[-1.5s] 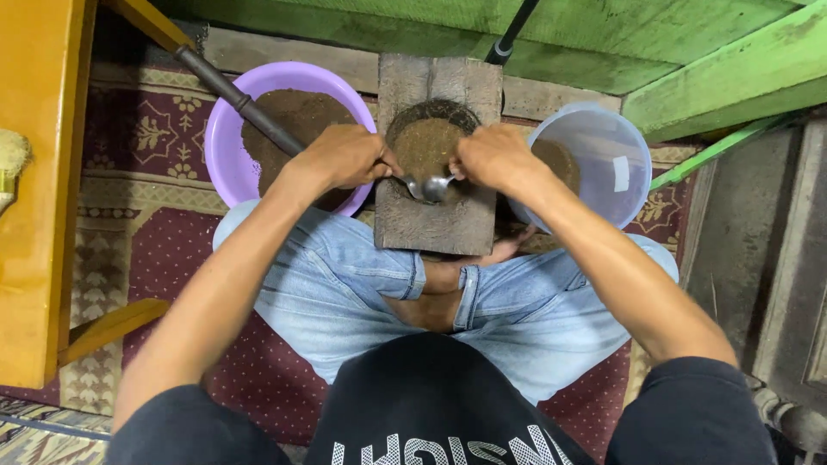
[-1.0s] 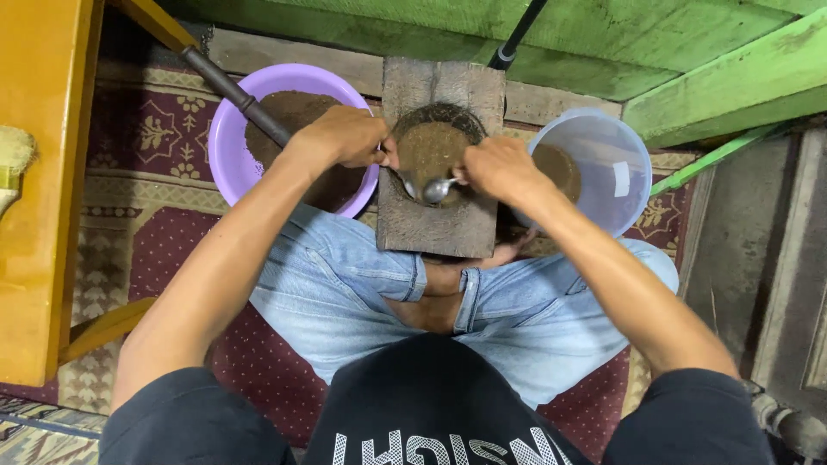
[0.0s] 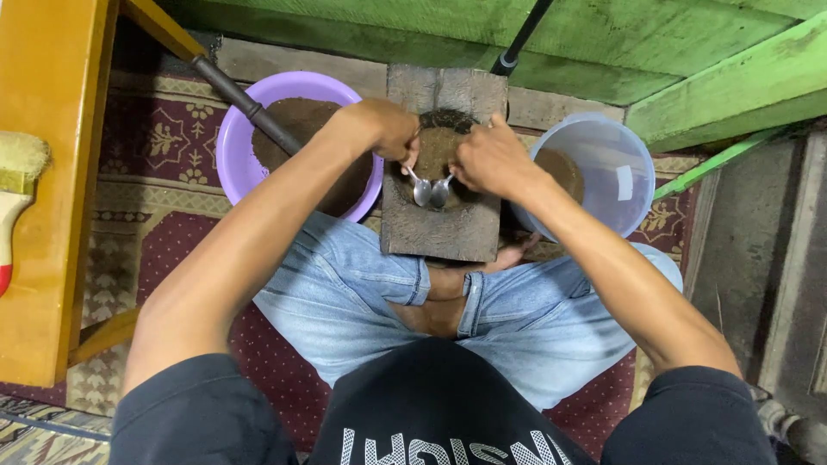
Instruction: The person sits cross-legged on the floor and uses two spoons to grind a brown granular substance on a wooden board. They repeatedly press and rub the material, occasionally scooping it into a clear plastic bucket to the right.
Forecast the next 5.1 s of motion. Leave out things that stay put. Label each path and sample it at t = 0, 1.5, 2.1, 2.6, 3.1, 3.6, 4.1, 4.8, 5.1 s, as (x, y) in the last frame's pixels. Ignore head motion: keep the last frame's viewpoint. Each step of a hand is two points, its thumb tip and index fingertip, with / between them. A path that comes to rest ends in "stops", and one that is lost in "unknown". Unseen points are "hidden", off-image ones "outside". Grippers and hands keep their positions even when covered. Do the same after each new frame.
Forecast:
metal spoon: (417, 185) (428, 188) (409, 175) (412, 173) (422, 173) (431, 157) (443, 156) (427, 172) (425, 164)
metal spoon: (443, 187) (456, 189) (455, 190) (440, 184) (447, 189) (434, 181) (427, 177) (467, 184) (455, 138)
left hand: (402, 157)/(405, 170) (421, 171)/(416, 167) (391, 147)/(388, 147) (406, 156)/(399, 144) (412, 155)/(405, 150) (427, 146)/(418, 142) (433, 145)/(430, 148) (406, 193)/(423, 178) (396, 178)/(416, 169)
right hand: (454, 168)/(481, 179) (472, 180)/(479, 176) (470, 174)/(492, 181) (461, 161)/(482, 170) (465, 176)/(472, 173) (452, 177)/(452, 179) (452, 181)/(445, 182) (491, 213)/(475, 194) (479, 162)/(464, 142)

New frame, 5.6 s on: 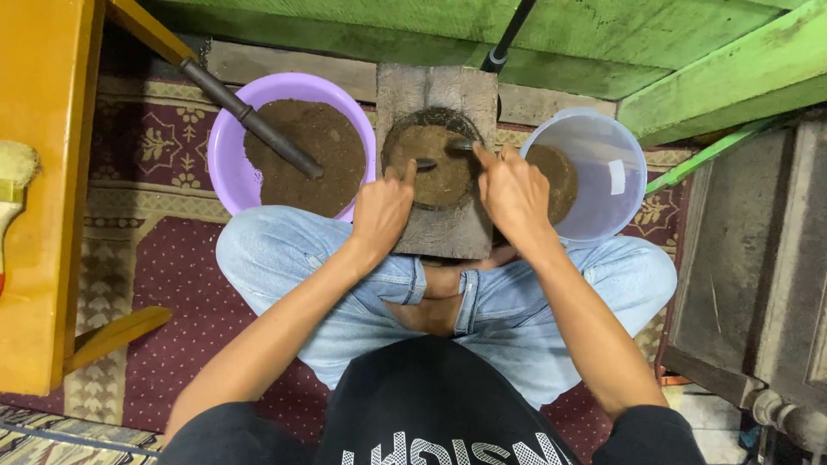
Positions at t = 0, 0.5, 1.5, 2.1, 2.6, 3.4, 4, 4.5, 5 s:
metal spoon: (421, 165) (409, 138) (411, 143) (411, 131) (415, 162) (408, 141) (409, 132) (418, 146) (395, 171)
metal spoon: (464, 147) (462, 195) (454, 142) (452, 130) (457, 158) (451, 139) (452, 139) (450, 157) (462, 176)
left hand: (395, 186)/(410, 164) (382, 158)/(398, 128) (392, 166)/(409, 142) (393, 153)/(408, 126) (392, 183)/(407, 161) (388, 157)/(402, 137) (383, 159)/(402, 133) (393, 165)/(412, 141) (372, 185)/(394, 166)
right hand: (489, 177)/(474, 154) (488, 216)/(475, 203) (475, 172)/(456, 152) (468, 163)/(454, 137) (481, 186)/(464, 170) (472, 166)/(459, 148) (469, 173)/(456, 149) (471, 190)/(453, 166) (485, 204)/(463, 188)

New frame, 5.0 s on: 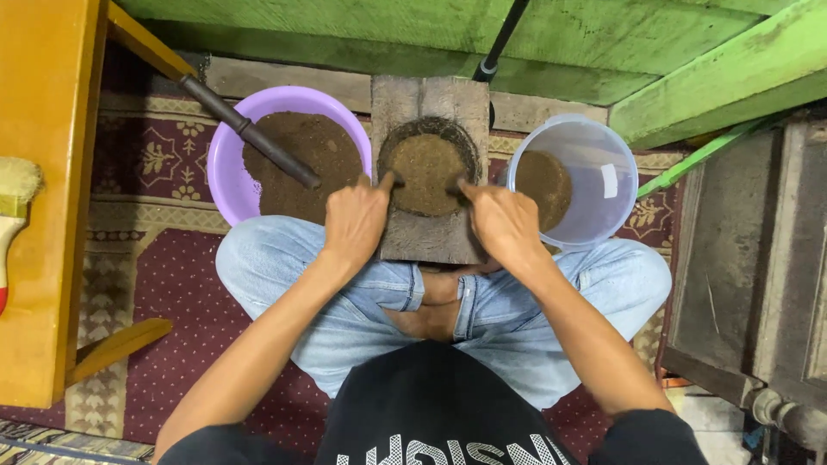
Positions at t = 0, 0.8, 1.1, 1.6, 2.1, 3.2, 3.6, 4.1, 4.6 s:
metal spoon: (393, 181) (407, 148) (400, 202) (414, 182) (418, 161) (418, 150) (407, 180) (398, 196) (392, 186)
metal spoon: (459, 185) (447, 144) (457, 207) (446, 183) (439, 163) (445, 145) (453, 185) (463, 201) (467, 187)
left hand: (370, 194)/(392, 175) (387, 167)/(398, 147) (380, 222)/(395, 204) (398, 209)/(407, 182) (405, 190)/(414, 162) (405, 176)/(410, 149) (384, 204)/(397, 174) (378, 212)/(389, 192) (375, 203)/(386, 183)
right hand: (482, 212)/(460, 196) (467, 174)/(454, 151) (486, 229)/(467, 214) (470, 217)/(454, 192) (455, 200)/(440, 174) (467, 171)/(447, 154) (478, 209)/(458, 198) (487, 220)/(475, 215) (483, 204)/(472, 191)

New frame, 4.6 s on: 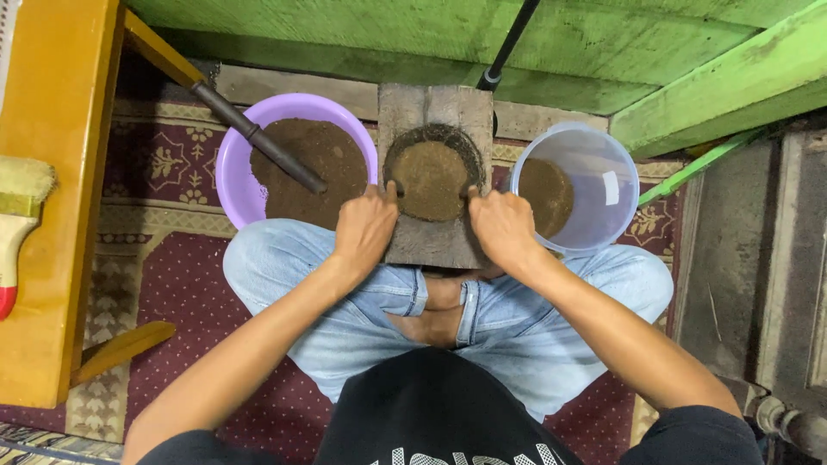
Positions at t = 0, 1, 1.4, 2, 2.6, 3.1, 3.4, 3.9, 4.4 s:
metal spoon: (395, 190) (414, 180) (408, 156) (415, 154) (425, 156) (413, 153) (424, 190) (391, 184) (400, 173)
metal spoon: (469, 191) (447, 181) (439, 154) (451, 154) (452, 162) (442, 151) (469, 190) (469, 189) (462, 171)
left hand: (379, 206)/(390, 187) (395, 203)/(407, 180) (387, 173)/(398, 150) (396, 173)/(406, 151) (410, 186)/(419, 159) (396, 176)/(403, 149) (406, 215)/(418, 189) (373, 204)/(388, 183) (384, 194)/(397, 173)
right hand: (484, 208)/(473, 195) (470, 212)/(450, 189) (464, 182)/(447, 164) (476, 178)/(458, 160) (479, 192)/(461, 170) (460, 176)/(446, 162) (488, 209)/(476, 195) (490, 210)/(476, 197) (487, 199)/(469, 180)

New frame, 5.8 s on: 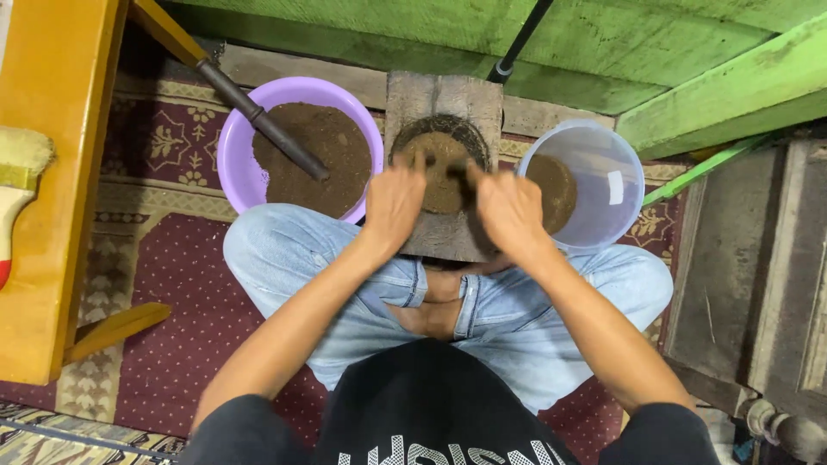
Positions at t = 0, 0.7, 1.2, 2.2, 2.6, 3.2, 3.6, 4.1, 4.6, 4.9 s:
metal spoon: (424, 160) (393, 158) (439, 145) (444, 167) (447, 160) (451, 154) (430, 135) (402, 160) (412, 194) (446, 191)
metal spoon: (461, 167) (444, 168) (463, 196) (440, 193) (428, 190) (424, 190) (446, 182) (478, 170) (459, 171) (424, 162)
left hand: (408, 176)/(416, 151) (375, 165)/(377, 158) (422, 158)/(434, 153) (419, 169)/(410, 173) (432, 157)/(437, 161) (426, 144)/(429, 153) (404, 138)/(415, 143) (387, 159)/(389, 163) (388, 194)/(383, 199) (433, 189)/(432, 195)
right hand: (480, 186)/(463, 172) (466, 172)/(463, 175) (492, 193)/(491, 200) (466, 191)/(472, 196) (446, 189)/(453, 192) (448, 189)/(455, 192) (470, 182)/(482, 187) (498, 167)/(514, 167) (482, 162)/(490, 169) (439, 163)/(449, 169)

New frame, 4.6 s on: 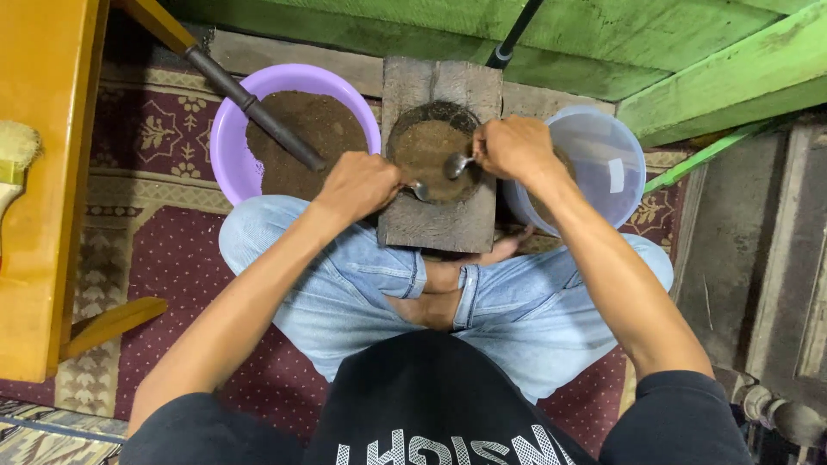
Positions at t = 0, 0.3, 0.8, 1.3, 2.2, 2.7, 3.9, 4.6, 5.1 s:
metal spoon: (413, 187) (448, 184) (420, 175) (424, 187) (412, 166) (417, 172) (401, 162) (429, 173) (423, 163)
metal spoon: (460, 163) (425, 154) (449, 183) (450, 188) (457, 174) (455, 177) (478, 166) (456, 172) (453, 167)
left hand: (389, 187)/(384, 192) (435, 181)/(434, 188) (398, 176)/(399, 181) (413, 180)/(407, 181) (398, 154)/(393, 153) (406, 162)/(401, 161) (387, 157)/(380, 154) (411, 166)/(405, 164) (410, 159)/(408, 158)
right hand: (484, 154)/(492, 161) (441, 155)/(451, 161) (474, 176)/(476, 181) (465, 175)/(478, 174) (473, 165)/(486, 166) (469, 159)/(477, 164) (498, 155)/(508, 155) (472, 170)/(482, 169) (474, 165)/(482, 168)

